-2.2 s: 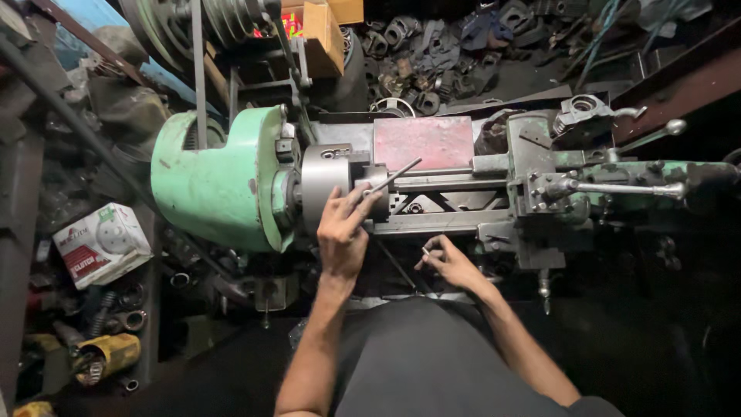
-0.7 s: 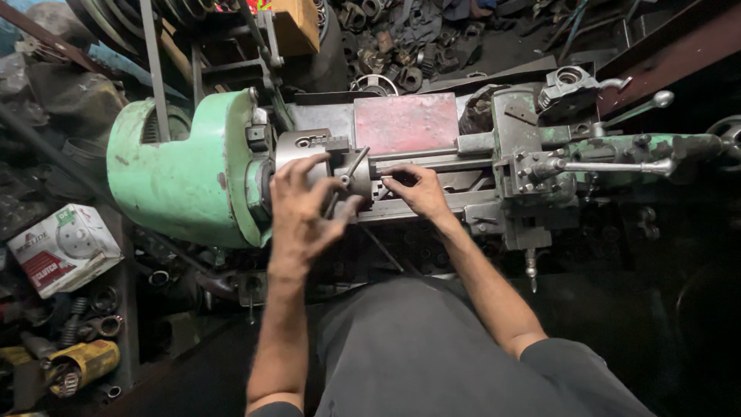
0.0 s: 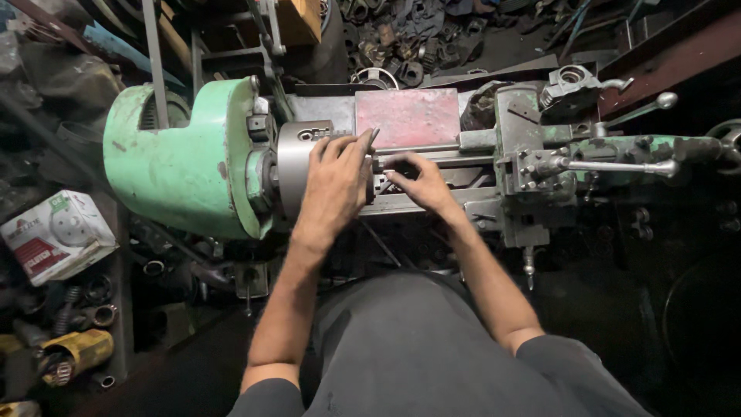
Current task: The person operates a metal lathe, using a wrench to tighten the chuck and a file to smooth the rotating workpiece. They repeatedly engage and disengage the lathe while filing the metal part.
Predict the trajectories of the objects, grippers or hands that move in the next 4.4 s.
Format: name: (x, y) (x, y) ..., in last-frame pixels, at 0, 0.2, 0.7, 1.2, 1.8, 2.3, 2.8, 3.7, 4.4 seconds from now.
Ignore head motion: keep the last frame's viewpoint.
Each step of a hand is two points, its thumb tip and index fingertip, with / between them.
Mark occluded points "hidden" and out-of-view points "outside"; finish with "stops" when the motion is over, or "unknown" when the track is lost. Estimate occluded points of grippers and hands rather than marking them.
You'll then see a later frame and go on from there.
T-handle chuck key: (372, 139) (363, 156) (359, 155) (356, 219) (423, 135) (417, 149) (437, 160) (421, 155) (409, 153)
small metal pin workpiece: (388, 171) (386, 171) (380, 169) (373, 167) stops
left hand: (369, 165)/(372, 129) (363, 172)/(358, 148) (363, 172)/(359, 169) (316, 241)/(303, 239) (274, 272)/(239, 260) (277, 274)/(231, 260) (289, 243)/(282, 234) (302, 219)/(283, 191) (276, 280)/(236, 261)
right hand: (385, 175)/(384, 163) (383, 155)/(377, 124) (371, 168)/(381, 157) (360, 243)/(356, 239) (415, 142)/(423, 127) (414, 159)/(421, 146) (436, 170)/(437, 160) (420, 165)/(424, 152) (409, 164)/(416, 150)

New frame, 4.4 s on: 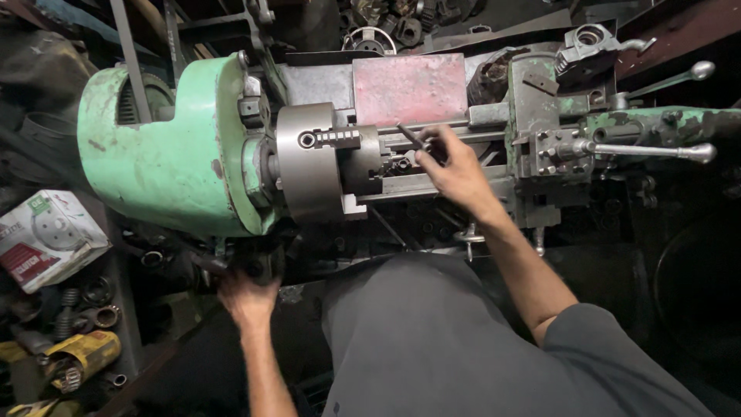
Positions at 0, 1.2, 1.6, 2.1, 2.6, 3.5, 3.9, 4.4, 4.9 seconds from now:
T-handle chuck key: (418, 142) (449, 147) (438, 145) (433, 125) (420, 145) (433, 147) (430, 147) (408, 151) (428, 142)
left hand: (279, 274)/(237, 257) (279, 221)/(274, 212) (309, 162)/(284, 146) (302, 237)/(288, 241) (274, 266)/(227, 257) (284, 216)/(270, 209) (303, 229)/(291, 217) (274, 270)/(245, 251) (270, 255)/(222, 248)
right hand: (418, 155)/(425, 140) (439, 157)/(440, 148) (429, 158)/(431, 149) (427, 137)/(429, 127) (417, 155)/(422, 139) (430, 160)/(433, 146) (425, 158)/(428, 147) (407, 165)/(409, 149) (425, 156)/(428, 140)

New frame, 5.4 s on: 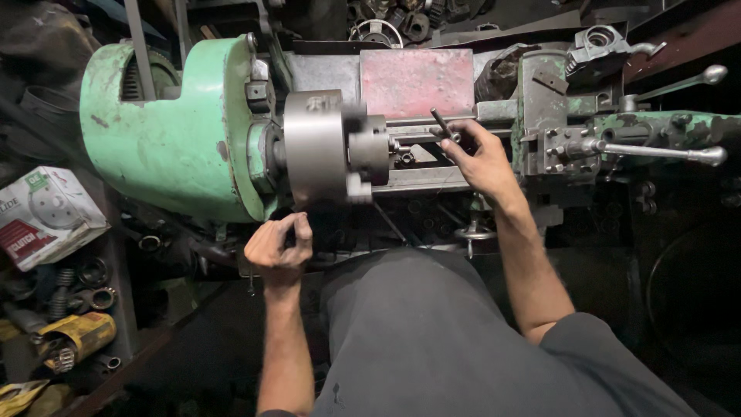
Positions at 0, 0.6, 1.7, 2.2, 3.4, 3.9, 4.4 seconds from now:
T-handle chuck key: (447, 132) (447, 136) (438, 134) (448, 133) (450, 135) (436, 137) (432, 118)
left hand: (299, 210)/(297, 218) (291, 196)/(281, 185) (276, 251)/(235, 245) (292, 236)/(287, 231) (297, 152)/(277, 153) (316, 222)/(300, 229) (264, 258)/(242, 252)
right hand: (443, 145)/(446, 133) (441, 147)/(444, 134) (433, 145)/(435, 133) (443, 143)/(445, 132) (445, 145)/(448, 135) (434, 150)/(435, 133) (428, 134)/(431, 121)

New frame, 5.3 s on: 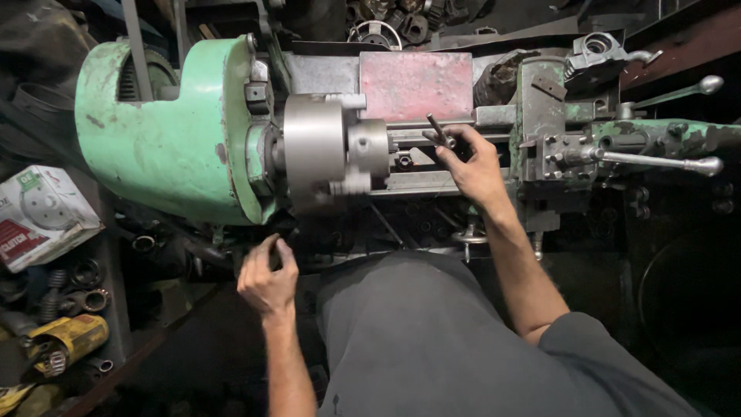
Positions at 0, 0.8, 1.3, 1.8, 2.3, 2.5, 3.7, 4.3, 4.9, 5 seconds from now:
T-handle chuck key: (441, 137) (425, 159) (414, 110) (370, 116) (365, 136) (365, 170) (375, 235) (352, 251) stops
steel lathe chuck: (326, 152) (326, 152) (334, 153) (330, 146) (322, 139) (323, 141) (326, 170) stops
left hand: (279, 240)/(273, 235) (298, 221)/(294, 213) (318, 135)/(304, 118) (324, 179)/(303, 181) (350, 169)/(338, 148) (357, 185)/(355, 168) (371, 262)/(377, 243) (356, 269)/(353, 264) (329, 322)/(327, 308) (322, 334)/(322, 323)
right hand: (438, 149)/(443, 135) (426, 174)/(430, 157) (418, 116)/(410, 108) (388, 118)/(371, 114) (401, 125)/(386, 115) (410, 158)/(391, 152) (389, 247)/(396, 244) (395, 259)/(394, 244) (310, 240)/(307, 234) (308, 236)/(307, 237)

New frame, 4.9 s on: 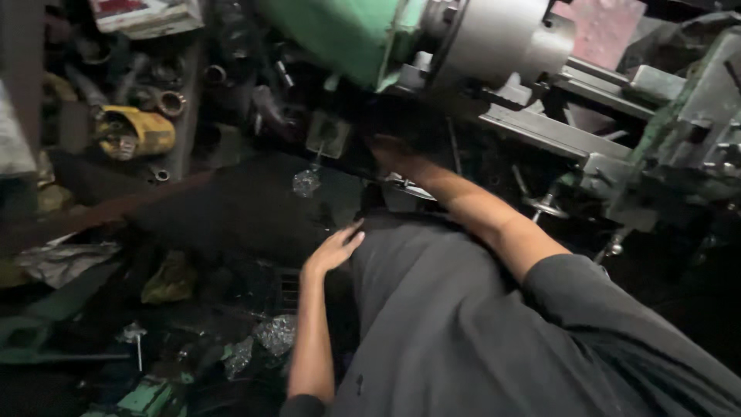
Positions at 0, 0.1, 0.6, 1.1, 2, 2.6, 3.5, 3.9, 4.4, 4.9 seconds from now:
gray emery cloth strip: hidden hidden hidden hidden (462, 164) (444, 194) (449, 202) (472, 182) hidden hidden
left hand: (363, 235)/(361, 222) (351, 243)/(350, 234) (347, 209)/(341, 201) (376, 190)/(368, 181) (354, 134)/(311, 107) (428, 207)/(430, 186) (413, 203)/(407, 184) (411, 198)/(406, 184) (412, 199)/(407, 184) (386, 220)/(388, 210)
right hand: (367, 150)/(364, 143) (366, 144)/(362, 146) (381, 166)/(373, 145) (424, 149)/(431, 141) (514, 205)/(527, 210) (448, 198)/(447, 187) (472, 195)/(479, 197) (478, 183)/(472, 188) (486, 158)/(482, 168) (462, 219)/(467, 200)

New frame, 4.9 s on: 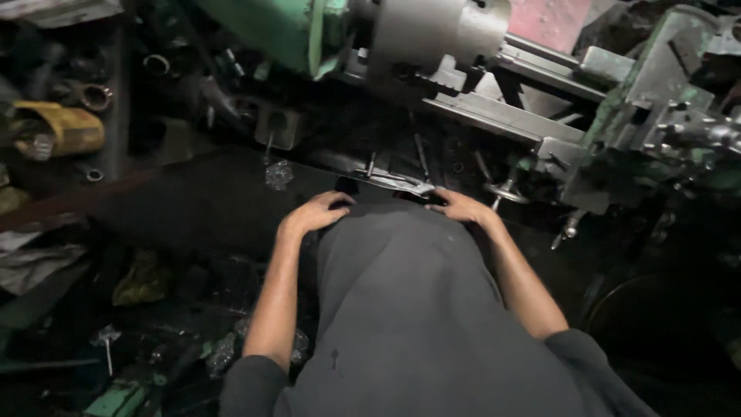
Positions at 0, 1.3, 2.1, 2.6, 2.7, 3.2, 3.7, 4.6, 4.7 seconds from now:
gray emery cloth strip: hidden hidden (408, 154) (455, 168) (409, 205) (397, 197) (479, 134) (476, 101) (475, 98)
left hand: (346, 212)/(350, 202) (352, 151)/(349, 133) (348, 154)/(342, 142) (301, 136)/(271, 103) (310, 142)/(297, 118) (397, 188)/(394, 176) (323, 145)/(320, 133) (275, 107)/(243, 94) (277, 110)/(240, 94)
right hand: (428, 208)/(433, 189) (447, 198)/(447, 179) (401, 165)/(399, 161) (416, 184)/(402, 164) (416, 184)/(398, 169) (416, 177)/(411, 154) (472, 134)/(476, 122) (496, 66)/(502, 47) (495, 64)/(502, 45)

